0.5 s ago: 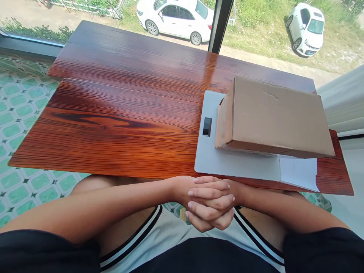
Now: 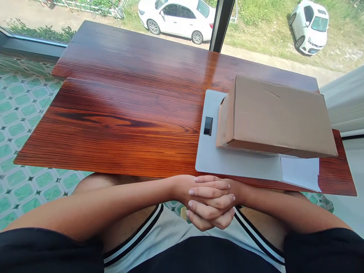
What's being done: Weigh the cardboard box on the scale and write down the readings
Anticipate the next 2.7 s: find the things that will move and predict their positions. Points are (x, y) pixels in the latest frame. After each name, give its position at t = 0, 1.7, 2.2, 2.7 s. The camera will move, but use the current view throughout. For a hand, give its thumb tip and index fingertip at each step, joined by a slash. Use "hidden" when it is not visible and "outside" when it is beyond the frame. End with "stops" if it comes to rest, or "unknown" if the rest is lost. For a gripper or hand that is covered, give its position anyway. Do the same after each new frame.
right hand: (222, 185)/(237, 192) (225, 187)/(235, 196) stops

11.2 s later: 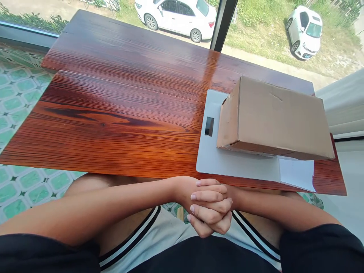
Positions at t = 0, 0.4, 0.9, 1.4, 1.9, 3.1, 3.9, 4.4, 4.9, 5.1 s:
right hand: (229, 192)/(234, 201) (228, 194)/(235, 199) (230, 193)/(234, 196) (227, 200)/(232, 198) (229, 194)/(234, 197) (227, 193)/(233, 195) (228, 192)/(233, 195) (223, 191)/(236, 193) (213, 188)/(236, 199) (215, 185)/(238, 197)

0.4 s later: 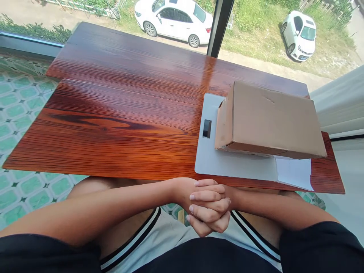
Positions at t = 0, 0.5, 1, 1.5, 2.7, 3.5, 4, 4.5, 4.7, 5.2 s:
left hand: (197, 180)/(204, 187) (196, 182)/(186, 192) (197, 181)/(189, 188) (196, 183)/(191, 189) (182, 187)/(190, 192) (185, 193)/(195, 189) (209, 180)/(211, 185) (203, 191)/(208, 194) (200, 190)/(205, 204) (200, 185)/(197, 205)
right hand: (226, 194)/(232, 198) (227, 192)/(231, 196) (225, 200)/(229, 197) (226, 194)/(232, 196) (225, 192)/(230, 194) (225, 192)/(230, 194) (221, 191)/(233, 193) (212, 189)/(233, 198) stops

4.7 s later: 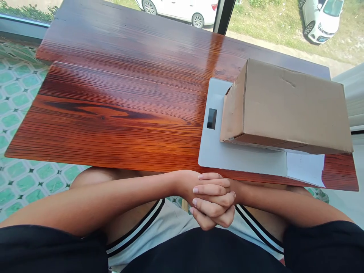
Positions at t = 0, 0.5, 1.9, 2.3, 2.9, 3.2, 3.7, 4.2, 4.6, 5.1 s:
brown cardboard box: (287, 108) (287, 108) (287, 108) (287, 108) (287, 108) (287, 108) (287, 108) (280, 117) (281, 118) (284, 118)
left hand: (203, 183)/(209, 196) (203, 178)/(200, 197) (217, 222)/(225, 198) (284, 228)/(315, 214) unknown
right hand: (217, 179)/(242, 191) (217, 180)/(242, 193) (258, 191)/(275, 213) (263, 259)/(242, 211) unknown

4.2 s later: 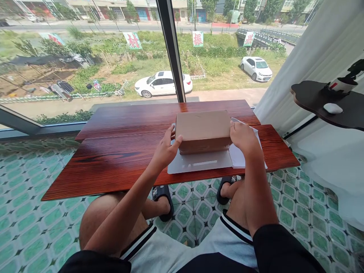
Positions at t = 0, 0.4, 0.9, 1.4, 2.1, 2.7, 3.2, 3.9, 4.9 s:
brown cardboard box: (204, 131) (203, 131) (202, 131) (196, 128) (165, 125) (137, 126) (131, 129) (137, 132) (136, 139)
left hand: (182, 136)/(175, 125) (181, 135)/(178, 125) (180, 135)/(178, 124) (173, 133)/(171, 121) (133, 125)/(136, 115) (100, 124)/(102, 113) (94, 126)/(96, 116) (99, 128)/(102, 121) (94, 129)/(102, 131)
right hand: (231, 123)/(230, 132) (227, 121)/(230, 133) (226, 119)/(232, 130) (218, 117)/(227, 130) (189, 124)/(202, 133) (161, 147)/(177, 138) (158, 156)/(168, 144) (159, 156)/(168, 145) (156, 160)/(162, 140)

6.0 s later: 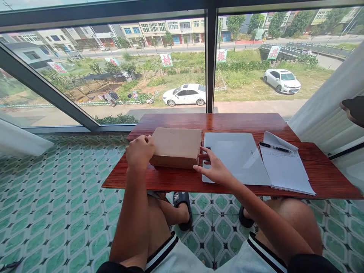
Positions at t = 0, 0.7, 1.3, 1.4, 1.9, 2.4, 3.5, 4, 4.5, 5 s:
brown cardboard box: (176, 148) (183, 146) stops
black pen: (275, 148) (275, 148) (275, 148) (275, 148) (275, 148) (275, 148) (276, 147) (298, 131) (315, 158) (308, 151)
left hand: (150, 137)/(151, 142) (166, 131)/(166, 125) (218, 153)/(229, 153) (228, 161)/(242, 162) (283, 194)/(290, 193) (293, 212)/(299, 211) (286, 204)/(299, 200) (287, 203)/(298, 200) stops
right hand: (194, 167)/(199, 148) (219, 151)/(214, 139) (250, 148)/(246, 142) (255, 146)/(250, 141) (273, 141)/(267, 139) (285, 143)/(277, 143) (282, 149)/(281, 147) (293, 144)/(294, 142) (298, 148)/(303, 152) (286, 147)/(292, 154)

